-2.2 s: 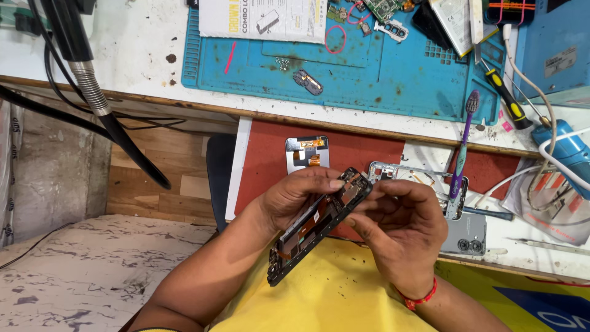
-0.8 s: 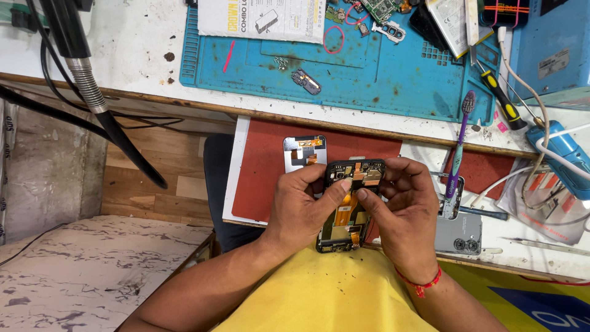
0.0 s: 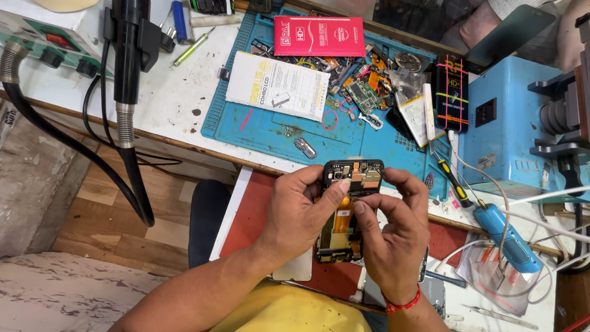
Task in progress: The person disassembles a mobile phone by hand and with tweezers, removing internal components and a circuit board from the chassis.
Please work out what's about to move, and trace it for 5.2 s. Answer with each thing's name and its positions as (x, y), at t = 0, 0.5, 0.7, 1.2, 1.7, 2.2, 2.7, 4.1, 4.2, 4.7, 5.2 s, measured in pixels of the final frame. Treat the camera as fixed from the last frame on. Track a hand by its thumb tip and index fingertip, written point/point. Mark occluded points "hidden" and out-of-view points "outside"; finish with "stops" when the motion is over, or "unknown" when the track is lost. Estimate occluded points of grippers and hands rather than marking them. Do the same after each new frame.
black phone chassis with orange flex cable: (347, 212) (347, 210) (346, 208) (352, 210) (352, 210) (354, 214) (353, 220) (345, 230) (343, 230) (334, 229) (329, 228)
phone circuit board with copper shield: (355, 177) (354, 176) (355, 176) (361, 178) (359, 180) (364, 182) (361, 186) (351, 199) (348, 198) (335, 197) (333, 200)
left hand: (344, 185)/(349, 186) (343, 186)/(350, 181) (345, 185)/(351, 182) (354, 196)/(356, 182) (352, 200)/(355, 184) (352, 201)/(361, 185) (347, 199)/(357, 187) (347, 207)/(351, 203) (344, 205)/(350, 199) (332, 201)/(336, 201) (331, 201)/(333, 202)
right hand: (358, 207)/(363, 202) (355, 205)/(360, 196) (354, 204)/(360, 196) (362, 201)/(366, 197) (368, 205)/(384, 192) (368, 203)/(397, 186) (363, 204)/(384, 165) (365, 206)/(368, 183) (365, 209)/(376, 177) (344, 232)/(357, 188) (334, 246)/(328, 220)

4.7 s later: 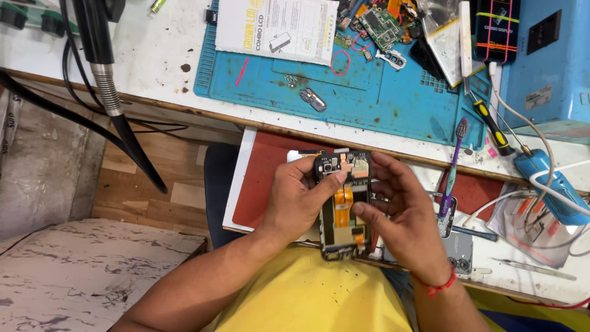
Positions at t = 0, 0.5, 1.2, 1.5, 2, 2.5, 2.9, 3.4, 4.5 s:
black phone chassis with orange flex cable: (345, 206) (339, 204) (338, 221) (346, 227) (348, 230) (347, 230) (346, 228) (347, 231) (347, 224)
phone circuit board with copper shield: (345, 169) (343, 172) (346, 186) (359, 195) (365, 200) (362, 198) (361, 197) (356, 196) (357, 193)
left hand: (342, 175)/(346, 173) (341, 174)/(343, 174) (344, 190)/(345, 190) (356, 203)/(357, 199) (352, 222)/(352, 212) (350, 219)/(352, 208) (354, 214)/(354, 206) (354, 213)/(350, 214) (346, 199)/(353, 200)
right hand: (356, 209)/(371, 157) (345, 224)/(337, 197) (371, 205)/(380, 185) (364, 219)/(372, 179) (365, 218)/(364, 180) (368, 217)/(363, 176) (370, 215)/(365, 177) (365, 218)/(367, 190) (375, 209)/(385, 171)

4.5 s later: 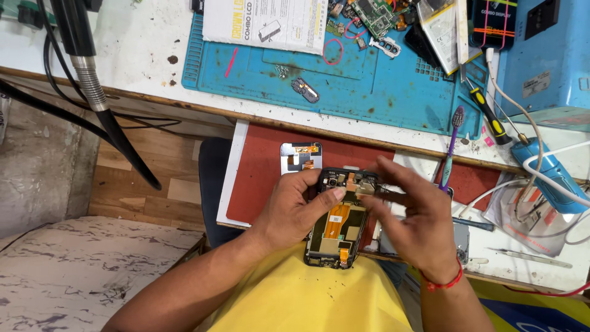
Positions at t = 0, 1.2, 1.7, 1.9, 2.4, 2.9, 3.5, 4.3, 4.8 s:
left hand: (339, 193)/(346, 194) (337, 207)/(341, 180) (336, 205)/(336, 187) (331, 199)/(335, 183) (345, 209)/(348, 196) (338, 207)/(350, 186) stops
right hand: (369, 203)/(379, 163) (366, 203)/(373, 174) (358, 199)/(360, 169) (363, 197)/(365, 171) (375, 197)/(381, 171) (370, 206)/(378, 169) (374, 202)/(384, 177) (381, 190)/(384, 179) (382, 189)/(385, 178)

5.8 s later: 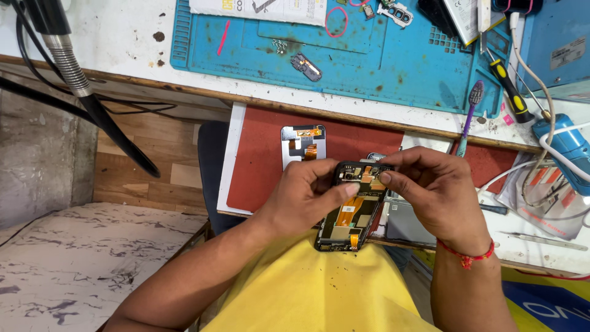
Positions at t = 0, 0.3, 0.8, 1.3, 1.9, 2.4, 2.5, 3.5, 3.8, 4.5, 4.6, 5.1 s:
black phone chassis with orange flex cable: (353, 207) (351, 202) (356, 195) (363, 216) (374, 215) (363, 208) (362, 209) (361, 216) (364, 214) (362, 205) stops
phone circuit board with copper shield: (363, 179) (362, 174) (366, 160) (367, 160) (369, 163) (375, 179) (376, 181) (376, 190) (379, 186) (377, 174) (375, 173) (372, 171)
left hand: (351, 191)/(356, 188) (354, 180)/(345, 187) (349, 161)/(358, 162) (348, 156)/(362, 160) (334, 153)/(363, 162) (359, 208)/(366, 174) (359, 207)/(369, 174) (362, 211)/(374, 188) (361, 209)/(367, 192) (356, 202)/(366, 174) (356, 201)/(366, 172) (353, 199)/(361, 170)
right hand: (386, 175)/(383, 162) (385, 173)/(382, 157) (395, 166)/(391, 141) (407, 171)/(403, 146) (390, 168)/(383, 147) (383, 191)/(395, 156) (375, 204)/(393, 163) (375, 195)/(391, 170) (374, 193)/(397, 169) (387, 197)/(398, 159) (386, 197)/(393, 163) (386, 190)/(394, 167)

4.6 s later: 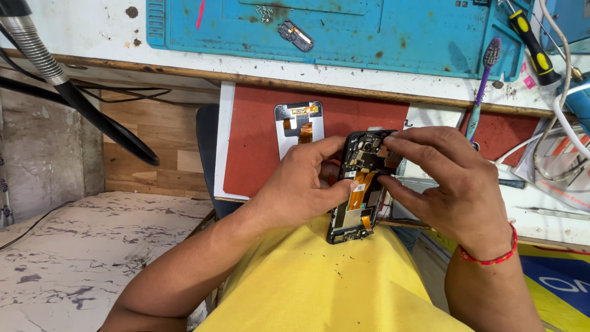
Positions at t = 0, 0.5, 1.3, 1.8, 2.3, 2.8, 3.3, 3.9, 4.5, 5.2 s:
left hand: (354, 185)/(364, 153) (351, 183)/(359, 151) (353, 183)/(363, 156) (352, 181)/(359, 157) (349, 185)/(357, 165) (347, 179)/(360, 151) (349, 181)/(360, 155) (356, 183)/(367, 155) (354, 185)/(361, 163) (351, 179)/(361, 155)
right hand: (387, 179)/(391, 140) (386, 171)/(393, 145) (377, 183)/(374, 168) (374, 177)/(375, 163) (370, 182)/(365, 170) (385, 178)/(380, 156) (389, 172)/(389, 141) (394, 174)/(392, 136) (371, 166)/(383, 137) (377, 183)/(371, 141)

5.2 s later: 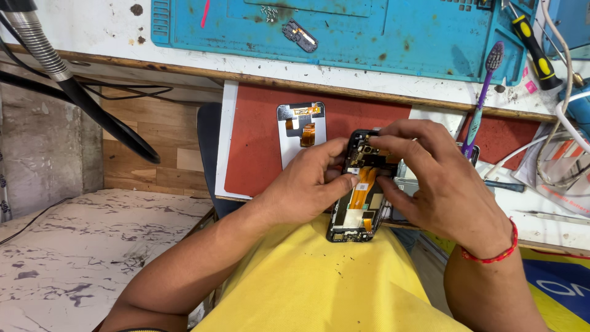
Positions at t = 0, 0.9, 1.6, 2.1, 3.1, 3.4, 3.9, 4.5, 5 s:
phone circuit board with copper shield: (376, 152) (382, 146) (379, 146) (373, 151) (370, 149) (371, 149) (373, 147) (391, 151) (415, 143)
right hand: (382, 182)/(377, 140) (413, 151)/(416, 138) (391, 168)/(399, 135) (391, 172)/(393, 145) (386, 172)/(383, 144) (389, 170)/(386, 156) (390, 164)/(392, 159) (409, 164)/(416, 163) (415, 167)/(419, 164)

